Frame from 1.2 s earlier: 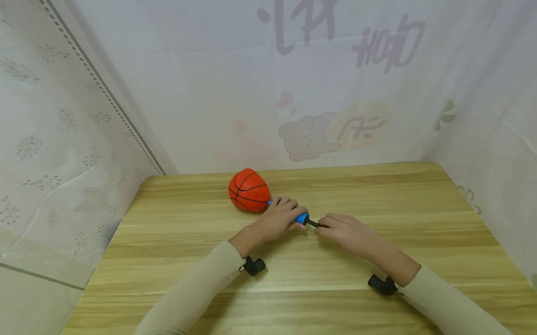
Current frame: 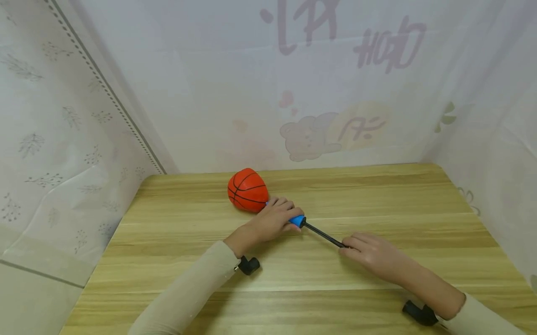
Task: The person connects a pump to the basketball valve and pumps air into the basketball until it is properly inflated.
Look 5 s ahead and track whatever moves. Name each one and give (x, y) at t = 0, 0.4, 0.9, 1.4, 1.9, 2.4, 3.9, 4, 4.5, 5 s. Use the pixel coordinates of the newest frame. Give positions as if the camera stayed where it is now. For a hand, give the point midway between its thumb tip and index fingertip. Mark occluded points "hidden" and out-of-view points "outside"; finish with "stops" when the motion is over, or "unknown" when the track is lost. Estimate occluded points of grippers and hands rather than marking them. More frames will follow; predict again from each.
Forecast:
right hand: (338, 254) (324, 243) (304, 233) (321, 241) (341, 253) (319, 239) (337, 251) (334, 248) (312, 232) (309, 231)

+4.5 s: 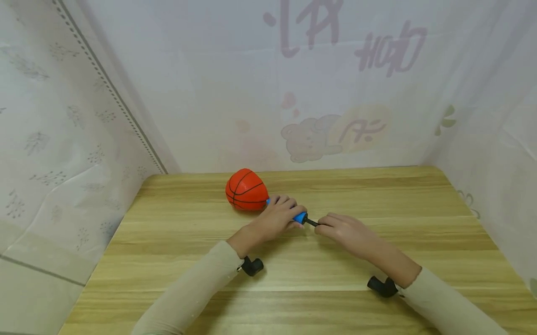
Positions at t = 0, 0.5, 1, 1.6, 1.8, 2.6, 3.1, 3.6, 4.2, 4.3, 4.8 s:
right hand: (312, 233) (309, 232) (333, 248) (325, 243) (317, 237) (312, 237) (333, 252) (324, 244) (304, 231) (305, 231) (326, 245)

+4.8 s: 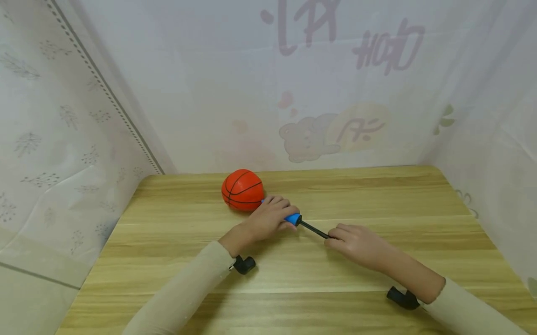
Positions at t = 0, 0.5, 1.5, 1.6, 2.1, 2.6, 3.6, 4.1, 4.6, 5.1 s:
right hand: (324, 246) (331, 248) (306, 235) (311, 238) (332, 248) (310, 236) (316, 244) (325, 250) (304, 234) (304, 237)

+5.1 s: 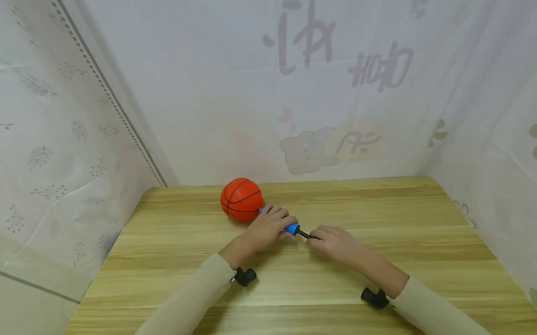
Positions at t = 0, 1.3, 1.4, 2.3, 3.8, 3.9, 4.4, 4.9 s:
right hand: (305, 245) (304, 245) (302, 244) (323, 261) (317, 253) (323, 256) (316, 251) (297, 237)

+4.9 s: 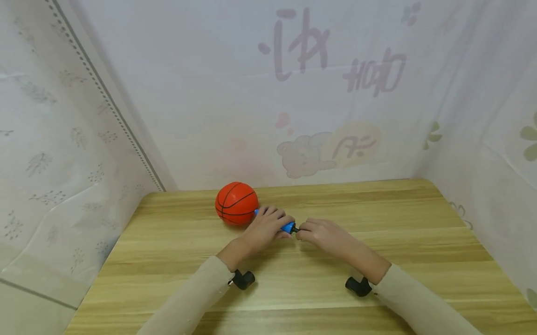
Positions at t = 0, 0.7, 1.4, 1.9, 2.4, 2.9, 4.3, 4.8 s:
right hand: (295, 240) (312, 258) (309, 252) (295, 246) (306, 251) (323, 263) (307, 253) (323, 260)

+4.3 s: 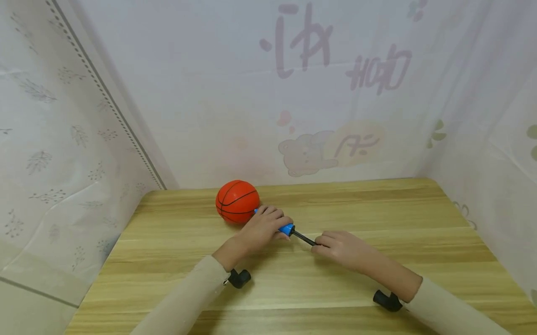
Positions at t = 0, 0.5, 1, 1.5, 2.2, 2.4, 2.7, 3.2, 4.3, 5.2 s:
right hand: (308, 253) (325, 259) (307, 248) (293, 240) (323, 259) (322, 257) (314, 252) (298, 243) (321, 252) (298, 243)

